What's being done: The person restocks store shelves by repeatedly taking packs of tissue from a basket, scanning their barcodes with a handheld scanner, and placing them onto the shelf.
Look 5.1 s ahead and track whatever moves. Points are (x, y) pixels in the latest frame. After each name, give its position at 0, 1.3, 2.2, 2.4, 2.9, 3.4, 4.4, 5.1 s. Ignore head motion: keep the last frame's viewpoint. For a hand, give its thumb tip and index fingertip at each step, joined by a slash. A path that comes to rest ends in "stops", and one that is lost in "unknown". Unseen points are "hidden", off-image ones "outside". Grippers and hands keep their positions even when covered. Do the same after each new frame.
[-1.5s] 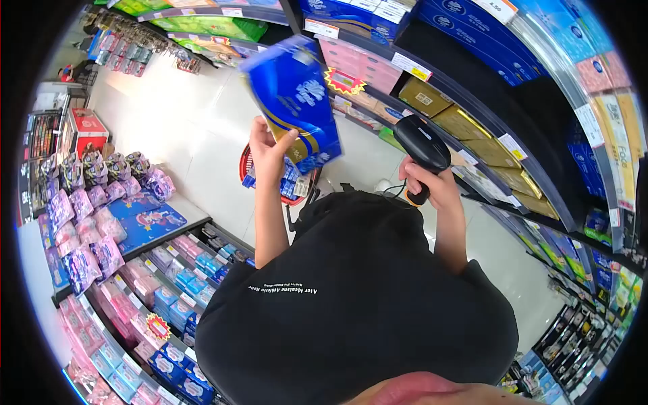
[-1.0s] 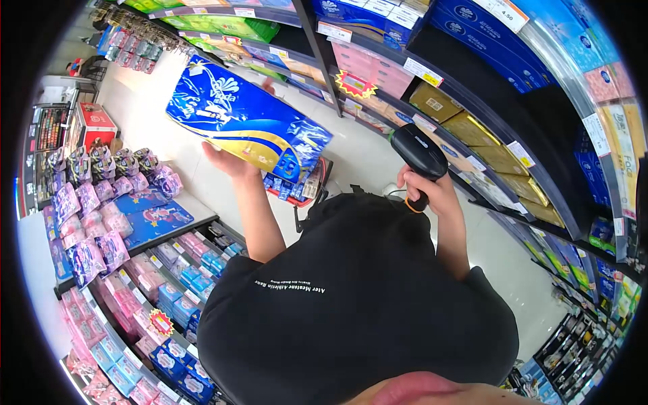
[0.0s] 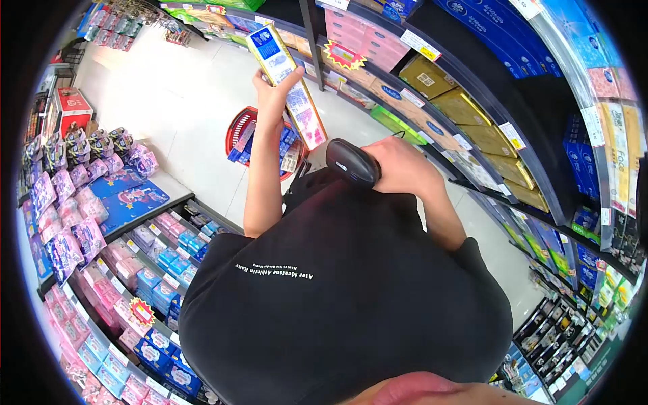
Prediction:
black handheld barcode scanner: (353, 164) (493, 75) outside outside (447, 19) (352, 137) (288, 168) (281, 157)
blue and gold tissue pack: (288, 88) (414, 6) outside outside outside stops
left hand: (302, 70)/(267, 68) (416, 22)/(393, 2) (404, 19)/outside (384, 6)/outside outside (283, 179)/(278, 173) (237, 149)/(246, 147) (241, 147)/(245, 148)
right hand: (371, 179)/(362, 166) (460, 74)/(477, 69) (435, 8)/outside (403, 6)/outside (424, 29)/(428, 17) (359, 151)/(358, 140) (293, 174)/(294, 166) (289, 168)/(286, 157)

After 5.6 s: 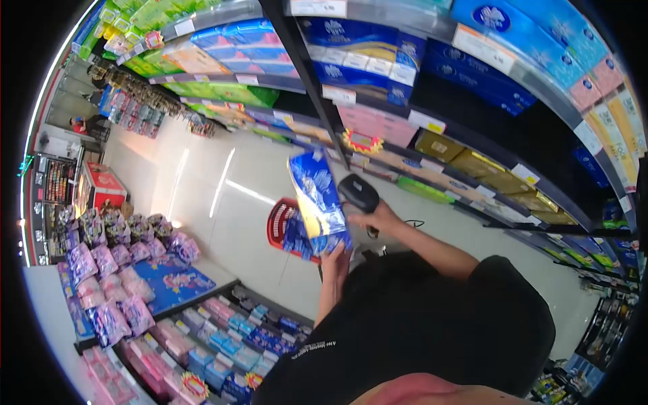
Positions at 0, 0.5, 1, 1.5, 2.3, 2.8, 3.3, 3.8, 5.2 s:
black handheld barcode scanner: (358, 194) (439, 183) (458, 196) (443, 206) (416, 210) (405, 219) (413, 213) (396, 228) (432, 189)
blue and gold tissue pack: (319, 202) (420, 187) (391, 199) (344, 183) (326, 182) (315, 186) (326, 190) (333, 188) (376, 160)
left hand: (342, 244)/(334, 232) (373, 240)/(363, 217) (369, 206)/(385, 194) (352, 194)/(341, 180) (329, 189)/(313, 178) (316, 190)/(317, 179) (287, 187)/(318, 161) (331, 182)/(322, 166) (350, 163)/(361, 153)
right hand: (350, 221)/(347, 203) (422, 211)/(423, 186) (456, 219)/(443, 206) (434, 228)/(429, 217) (405, 235)/(410, 197) (400, 241)/(402, 209) (402, 239)/(406, 208) (406, 240)/(407, 220) (411, 209)/(417, 194)

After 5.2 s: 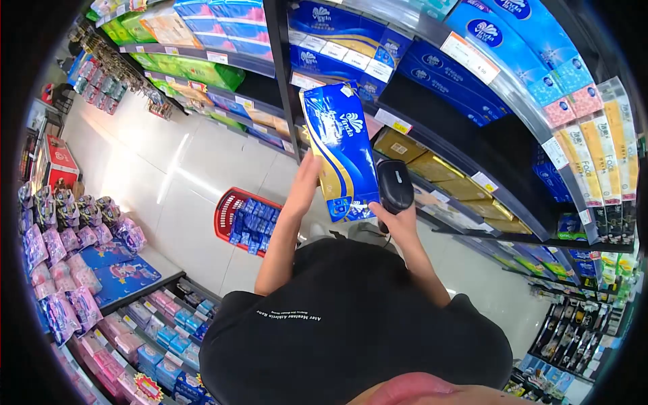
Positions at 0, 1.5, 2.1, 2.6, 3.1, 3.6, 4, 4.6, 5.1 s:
black handheld barcode scanner: (395, 186) (408, 93) (398, 86) (413, 212) (377, 212) (301, 252) (303, 244) (292, 244) (292, 213)
blue and gold tissue pack: (341, 152) (349, 51) (344, 44) stops
left hand: (315, 151)/(325, 143) (351, 56)/(306, 30) (373, 89)/(351, 51) (305, 260)/(297, 257) (311, 257)/(307, 255) (269, 253)/(270, 254) (254, 226)/(243, 227) (252, 221)/(243, 226) (242, 253)/(236, 244)
right hand: (372, 204)/(379, 190) (385, 109)/(391, 101) (379, 106)/(382, 95) (405, 227)/(402, 221) (378, 230)/(374, 220) (309, 264)/(304, 251) (302, 257)/(305, 248) (291, 256)/(296, 245) (290, 233)/(291, 225)

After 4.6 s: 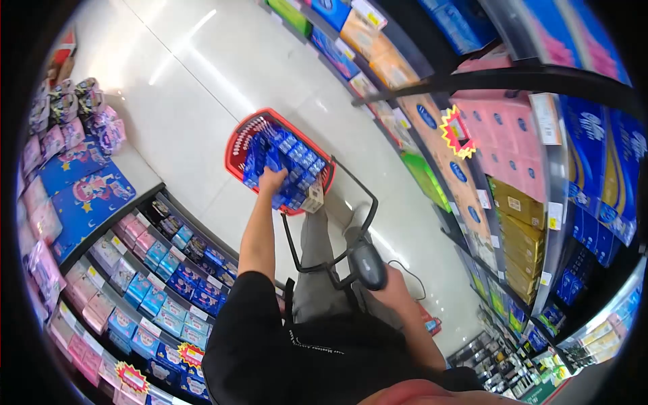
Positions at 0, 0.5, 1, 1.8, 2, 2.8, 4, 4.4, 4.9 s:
black handheld barcode scanner: (368, 265) (418, 264) (474, 277) (500, 306) (503, 310) (509, 295) (512, 303) (503, 328) (491, 353)
long blue tissue pack: (257, 162) (320, 259) (460, 326) (479, 323) (485, 326) (492, 311) (494, 264) (496, 238) (498, 239)
left hand: (286, 170)/(267, 168) (311, 284)/(296, 256) (451, 368)/(461, 354) unknown
right hand: (364, 284)/(372, 266) (404, 288)/(405, 273) (461, 295)/(449, 276) (488, 320)/(487, 302) (492, 323)/(491, 304) (498, 307)/(497, 286) (494, 320)/(504, 302) (489, 346)/(511, 321) (488, 364)/(501, 351)

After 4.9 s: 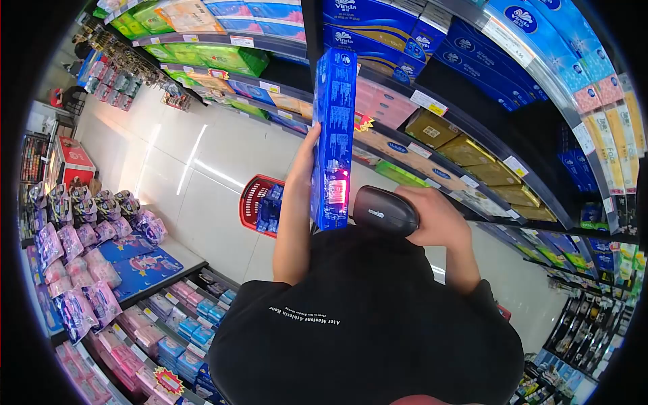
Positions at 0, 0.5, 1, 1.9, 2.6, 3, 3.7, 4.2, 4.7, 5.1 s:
black handheld barcode scanner: (385, 212) (392, 196) (452, 188) (553, 197) (536, 178) (490, 165) (357, 206) (313, 238) (317, 230) (307, 234)
long blue tissue pack: (335, 140) (340, 143) (382, 132) (486, 156) (488, 101) (485, 97) (480, 91) stops
left hand: (316, 123)/(338, 129) (327, 133)/(350, 133) (395, 156)/(389, 125) (479, 154)/(510, 138) (479, 87)/(486, 74) (464, 129)/(472, 124) (316, 236)/(316, 236) (291, 227)/(289, 228) (267, 218)/(254, 233) (260, 219)/(264, 229)
right hand: (405, 231)/(397, 206) (399, 225)/(398, 181) (433, 199)/(442, 181) (536, 199)/(547, 173) (526, 176)/(528, 165) (486, 178)/(485, 171) (364, 221)/(361, 208) (322, 241)/(312, 229) (321, 234)/(320, 228) (315, 238)/(310, 225)

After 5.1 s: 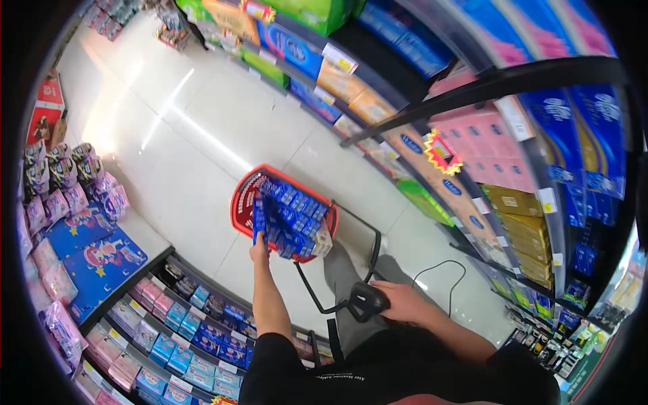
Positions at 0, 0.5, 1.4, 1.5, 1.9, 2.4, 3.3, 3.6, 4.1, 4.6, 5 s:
black handheld barcode scanner: (367, 301) (407, 292) (539, 294) (537, 295) (534, 294) (531, 284) (549, 306) (545, 308) (533, 315) stops
long blue tissue pack: (259, 218) (308, 250) (502, 275) (500, 273) (485, 292) (488, 278) (502, 271) (495, 289) (501, 319) (497, 300) (486, 300)
left hand: (264, 232)/(266, 243) (315, 307)/(313, 295) (518, 331)/(532, 297) (516, 323)/(525, 295) (514, 324)/(515, 300) (522, 309)/(521, 295) (526, 304)/(530, 289) (523, 325)/(533, 288) (533, 330)/(546, 312) (538, 335)/(534, 288) (530, 327)/(526, 293)
right hand: (379, 310)/(371, 289) (412, 311)/(413, 288) (533, 303)/(534, 290) (529, 304)/(531, 292) (521, 313)/(529, 290) (523, 297)/(522, 285) (545, 315)/(541, 314) (539, 318)/(537, 316) (524, 330)/(528, 320) stops

